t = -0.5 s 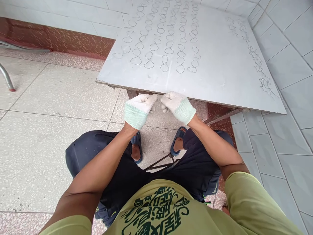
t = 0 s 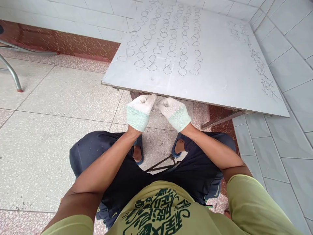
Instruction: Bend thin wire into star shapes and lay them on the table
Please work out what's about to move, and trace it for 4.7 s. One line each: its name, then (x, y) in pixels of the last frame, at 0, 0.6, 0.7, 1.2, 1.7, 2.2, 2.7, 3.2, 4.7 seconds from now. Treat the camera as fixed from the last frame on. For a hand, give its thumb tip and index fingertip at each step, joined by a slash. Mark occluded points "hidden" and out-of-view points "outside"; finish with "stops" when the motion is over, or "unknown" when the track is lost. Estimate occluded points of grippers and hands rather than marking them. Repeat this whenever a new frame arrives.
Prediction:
thin wire star: (157, 100) (156, 100) (157, 99) (161, 101) (164, 99) (166, 98) (162, 100) (157, 101) (158, 109)
left hand: (156, 95)/(153, 107) (157, 92)/(155, 104) (156, 92)/(154, 105) (163, 94)/(156, 107) (169, 111)/(167, 109) (170, 108)/(166, 112) (164, 99)/(159, 106) (158, 98)/(155, 102) (162, 106)/(153, 110)
right hand: (157, 106)/(158, 111) (156, 103)/(158, 109) (156, 99)/(159, 107) (159, 100)/(162, 108) (165, 97)/(167, 105) (167, 96)/(170, 104) (160, 100)/(164, 109) (159, 105)/(162, 113) (159, 109)/(159, 118)

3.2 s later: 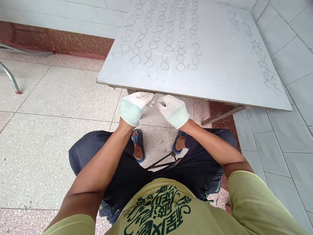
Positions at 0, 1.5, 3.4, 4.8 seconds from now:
thin wire star: (155, 99) (156, 107) (158, 102) (157, 99)
left hand: (156, 95)/(153, 100) (159, 104)/(151, 108) unknown

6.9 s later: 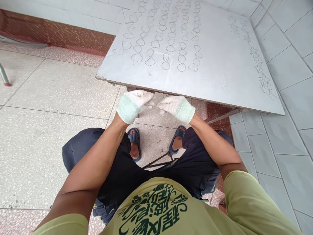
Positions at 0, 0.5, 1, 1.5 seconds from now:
thin wire star: (156, 100) (158, 90) (155, 86) (159, 91)
right hand: (158, 106)/(160, 112) (159, 96)/(160, 101) (160, 92)/(160, 96) (158, 91)/(158, 95)

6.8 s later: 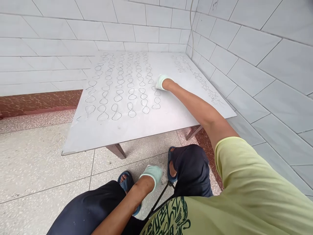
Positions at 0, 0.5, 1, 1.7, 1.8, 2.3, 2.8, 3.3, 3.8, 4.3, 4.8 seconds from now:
thin looped wire: (157, 92) (165, 94) (158, 120) (143, 124) (142, 125) (127, 132) (127, 131) (127, 134) (132, 138) (132, 132) (129, 120)
right hand: (153, 87)/(158, 89) (163, 88)/(167, 90) (157, 102)/(158, 107) (137, 110)/(143, 114) (136, 112)/(142, 118) (130, 125)/(135, 132) (128, 121)/(133, 128) (127, 129)/(134, 138) (128, 127)/(138, 135) (134, 122)/(143, 130) (125, 127)/(131, 135)

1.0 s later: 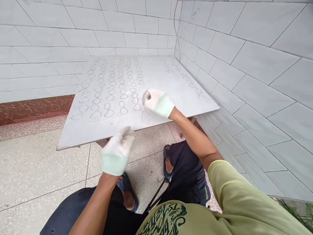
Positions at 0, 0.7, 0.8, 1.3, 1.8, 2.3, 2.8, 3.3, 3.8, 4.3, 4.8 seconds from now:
thin looped wire: (146, 114) (132, 117) (131, 118) (118, 125) (118, 125) (118, 126) (122, 131) (122, 126) (119, 115) (114, 112) (109, 115)
left hand: (134, 134)/(132, 128) (132, 118)/(133, 123) (133, 119)/(133, 125) (106, 120)/(109, 125) (104, 118)/(109, 123) (104, 120)/(111, 125) (120, 131)/(122, 138) (116, 127)/(115, 137) (115, 122)/(117, 130) stops
right hand: (144, 98)/(145, 102) (126, 105)/(131, 108) (125, 107)/(131, 112) (121, 120)/(125, 125) (119, 116)/(123, 122) (118, 123)/(124, 130) (119, 122)/(128, 128) (124, 117)/(133, 124) (116, 122)/(122, 129) (123, 119)/(128, 127) (122, 124)/(127, 129)

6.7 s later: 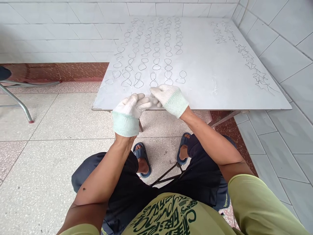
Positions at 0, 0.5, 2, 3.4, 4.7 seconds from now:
thin looped wire: (133, 81) (135, 80) (127, 86) (121, 96) (127, 104)
left hand: (138, 88)/(141, 98) (145, 102)/(144, 92) (137, 101)/(138, 111) (140, 100)/(143, 111) (142, 101)/(143, 99)
right hand: (148, 87)/(153, 99) (150, 87)/(154, 98) (145, 93)/(146, 100) (146, 91)/(148, 100) (145, 91)/(149, 102)

